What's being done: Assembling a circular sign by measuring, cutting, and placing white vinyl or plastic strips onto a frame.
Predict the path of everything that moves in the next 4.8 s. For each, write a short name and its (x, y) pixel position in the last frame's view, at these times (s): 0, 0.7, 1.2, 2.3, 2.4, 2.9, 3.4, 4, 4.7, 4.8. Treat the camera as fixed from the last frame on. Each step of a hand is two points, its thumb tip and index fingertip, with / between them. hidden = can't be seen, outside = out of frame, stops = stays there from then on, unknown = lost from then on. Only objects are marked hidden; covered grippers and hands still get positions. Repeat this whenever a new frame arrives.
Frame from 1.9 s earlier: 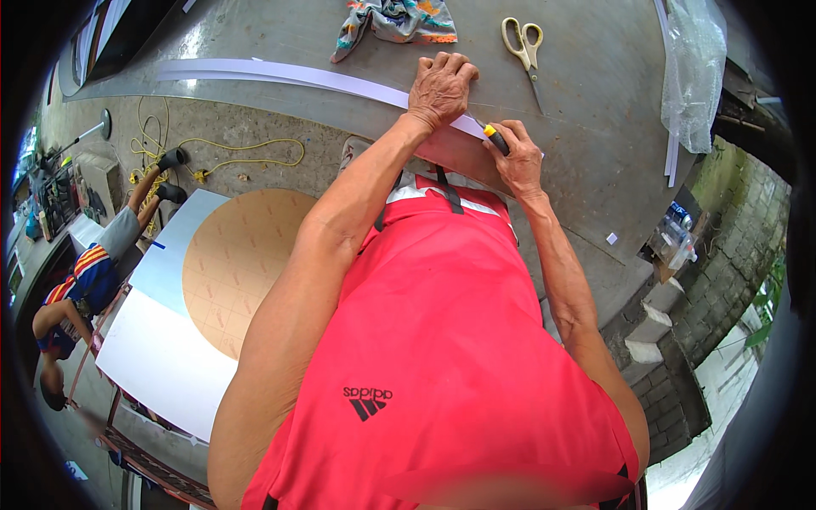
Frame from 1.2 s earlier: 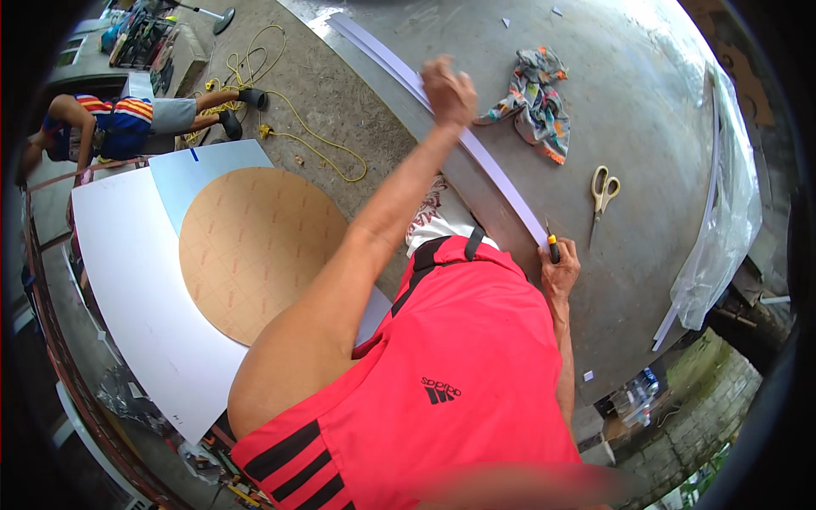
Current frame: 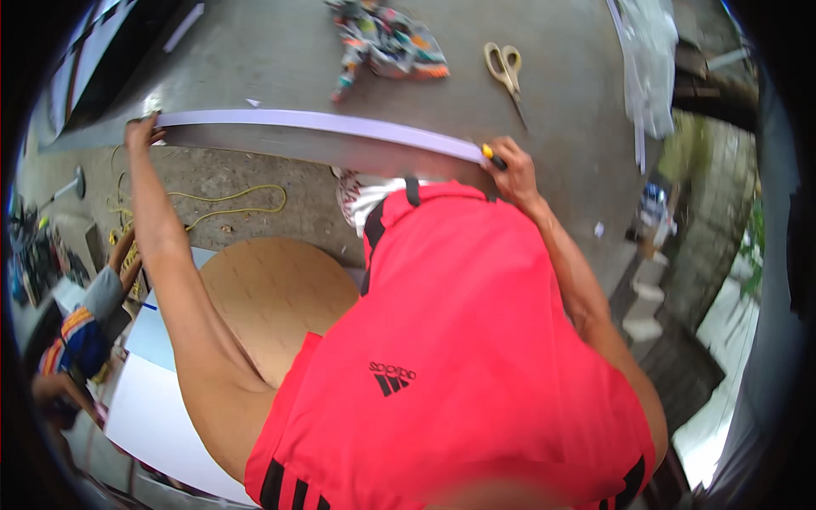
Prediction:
yellow and black utility knife: (492, 156) (490, 160) (485, 156) (490, 151) (490, 152) (490, 167) (487, 166) (487, 173) (489, 187) (489, 187)
long white plastic strip: (325, 122) (328, 123) (343, 124) (361, 127) stops
long white plastic strip: (325, 120) (328, 122) (343, 123) (362, 125) stops
left hand: (156, 108)/(150, 121) (152, 110)/(138, 120) (453, 157)/(463, 143) (468, 158)/(474, 149) (471, 161)/(475, 152) (465, 159)/(480, 151) stops
right hand: (484, 162)/(489, 149) (482, 162)/(485, 151) (480, 163)/(482, 151) (483, 156)/(489, 166) (484, 155)/(489, 166) (492, 178)/(500, 177) (488, 176)/(497, 177) (490, 184)/(500, 188) (491, 196)/(502, 201) (493, 196)/(503, 199)

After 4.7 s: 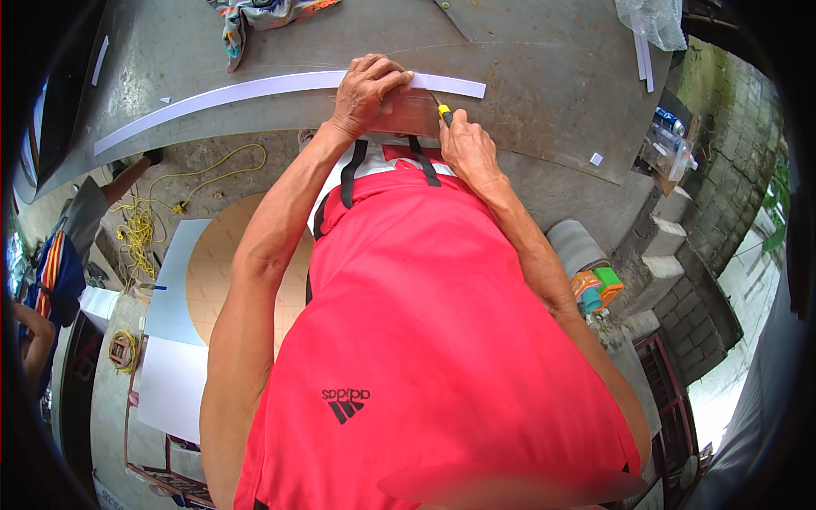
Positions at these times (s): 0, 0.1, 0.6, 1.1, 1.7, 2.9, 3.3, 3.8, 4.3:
yellow and black utility knife: (445, 113) (445, 114) (440, 96) (435, 94) (464, 112) (468, 80) stops
long white plastic strip: (261, 87) (260, 88) (249, 97) (245, 97) (242, 100) (185, 182) (77, 221) hidden hidden
long white plastic strip: (261, 85) (258, 90) (244, 103) (238, 108) (233, 112) (135, 247) (58, 299) hidden hidden
left hand: (396, 92)/(414, 73) (395, 90)/(412, 69) (382, 92)/(399, 68) (381, 91)/(401, 66) (385, 85)/(400, 64) (155, 182)/(164, 173) (54, 234)/(62, 221) unknown
right hand: (441, 124)/(458, 129) (444, 124)/(460, 126) (435, 106)/(452, 105) (431, 102)/(447, 102) (459, 121)/(475, 120) (299, 101)/(307, 106) (155, 206)/(152, 171) (48, 197)/(50, 180) unknown

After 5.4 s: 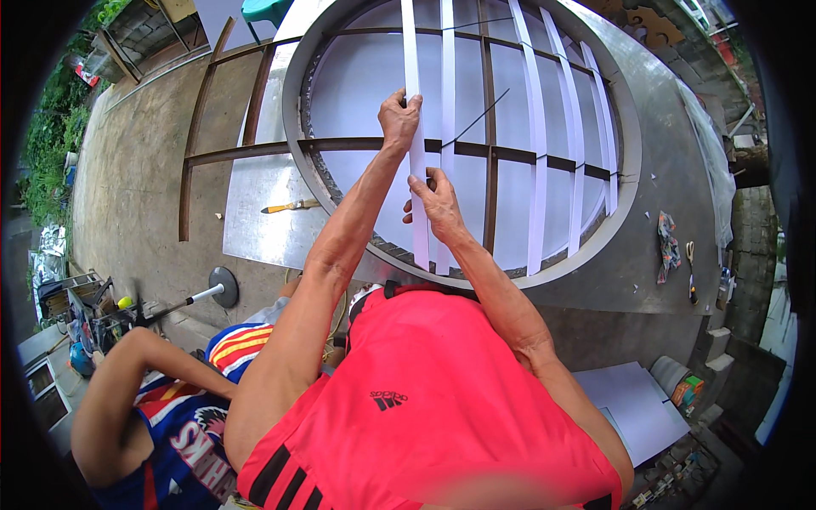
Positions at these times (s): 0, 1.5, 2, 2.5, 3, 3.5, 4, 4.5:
long white plastic strip: (416, 127) (490, 163) (598, 253) (604, 250) (511, 200) (466, 155) (441, 116) (420, 124)
long white plastic strip: (417, 127) (572, 135) stops
left hand: (419, 96)/(413, 96) (493, 152)/(493, 148) (528, 203)/(542, 218) (545, 220)/(549, 238) (418, 110)/(407, 119) (428, 89)/(409, 92) (415, 55)/(409, 48) (411, 45)/(413, 44)
right hand: (413, 178)/(415, 177) (564, 255)/(560, 232) (710, 342)/(707, 324) (679, 331)/(675, 313) (558, 255)/(554, 241) (502, 206)/(500, 201) (485, 202)/(484, 197) (465, 213)/(461, 213)

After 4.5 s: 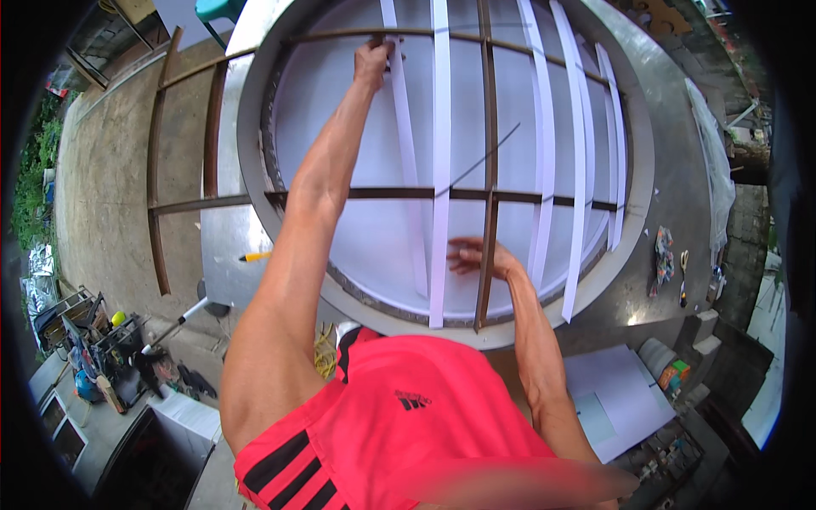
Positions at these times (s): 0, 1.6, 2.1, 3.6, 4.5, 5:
long white plastic strip: (405, 140) (393, 146) (401, 191) (398, 132) (384, 165) (382, 168)
left hand: (393, 45)/(396, 42) (401, 109)/(402, 113) (403, 139)/(406, 135) (402, 82)/(398, 60) (379, 113)/(389, 112) (380, 121)/(387, 110)
right hand: (459, 251)/(453, 243) (401, 243)/(410, 219) (397, 267)/(400, 265) (395, 281)/(397, 275) (388, 283)/(388, 272) (382, 277)/(380, 265)

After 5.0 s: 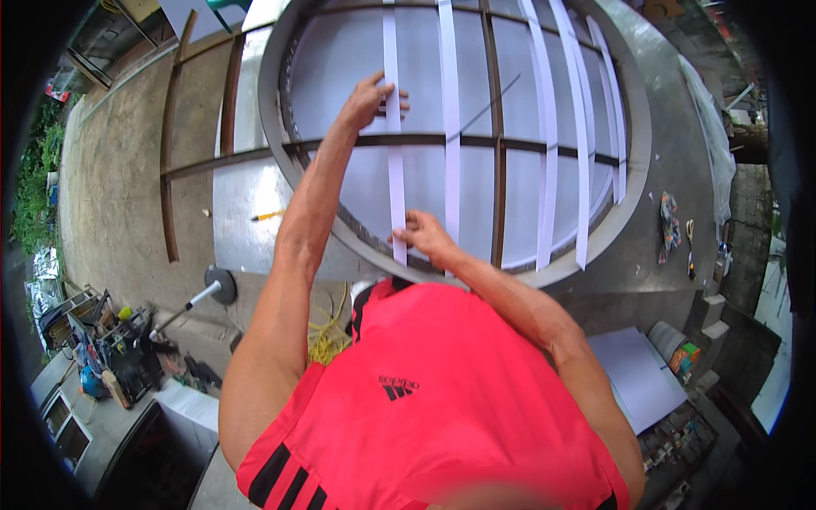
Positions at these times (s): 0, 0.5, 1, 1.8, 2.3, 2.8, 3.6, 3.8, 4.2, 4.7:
long white plastic strip: (394, 125) (392, 129) (389, 113) (395, 107) (392, 104) (395, 118) (396, 133) (397, 126) (395, 104) (397, 108)
long white plastic strip: (581, 115) (581, 115) (580, 121) (445, 96) (403, 105) (401, 119) (399, 135) (398, 127) (396, 104) (397, 109)
left hand: (391, 82)/(397, 75) (390, 84)/(392, 76) (390, 84)/(389, 76) (391, 71)/(400, 82) (397, 66)/(404, 80) (406, 76)/(405, 83) (401, 72)/(404, 83) stops
right hand: (396, 230)/(393, 221) (396, 242)/(396, 239) (571, 178)/(589, 172) (436, 169)/(445, 154) (404, 171)/(400, 160) (411, 175)/(409, 174) (406, 195)/(409, 196) (409, 223)/(412, 226) (408, 223)/(411, 223) (413, 75)/(412, 56)

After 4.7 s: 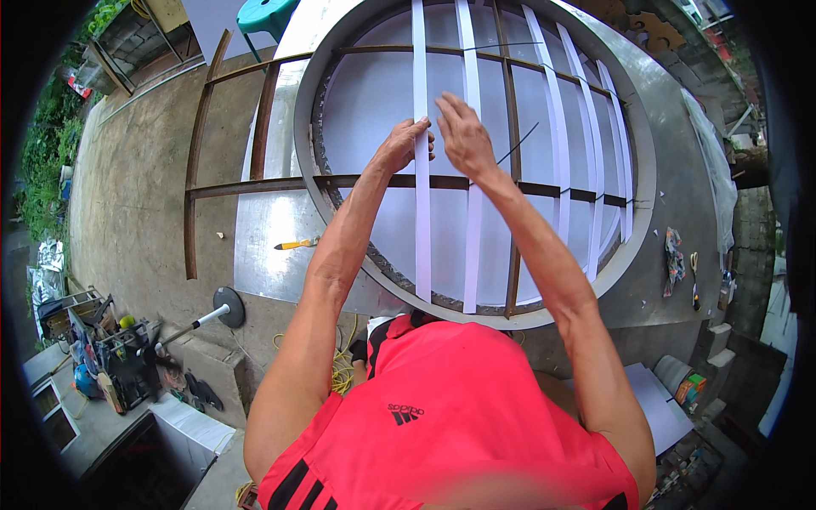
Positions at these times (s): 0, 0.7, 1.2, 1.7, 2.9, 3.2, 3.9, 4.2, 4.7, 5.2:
long white plastic strip: (422, 150) (425, 149) (422, 175) (421, 188) (420, 162) (420, 153) (421, 149) (422, 150) (422, 157) (422, 177)
long white plastic strip: (422, 150) (426, 148) (423, 175) (422, 188) (420, 162) (420, 153) (422, 149) (422, 150) (422, 157) (422, 177)
left hand: (425, 117)/(429, 128) (434, 133)/(433, 144) (429, 187)/(419, 172) (425, 192)/(414, 184) (424, 178)/(419, 179) (426, 180)/(418, 178) (424, 184)/(418, 185) (426, 185)/(416, 184) (428, 182)/(422, 183) (438, 186)/(426, 163)
right hand: (441, 120)/(440, 102) (422, 57)/(421, 38) (420, 57)/(416, 48) (424, 55)/(424, 45) (429, 156)/(430, 144) (424, 93)/(434, 86) (409, 43)/(410, 31) (411, 43)/(411, 34) (421, 48)/(424, 47) (415, 46)/(417, 42)

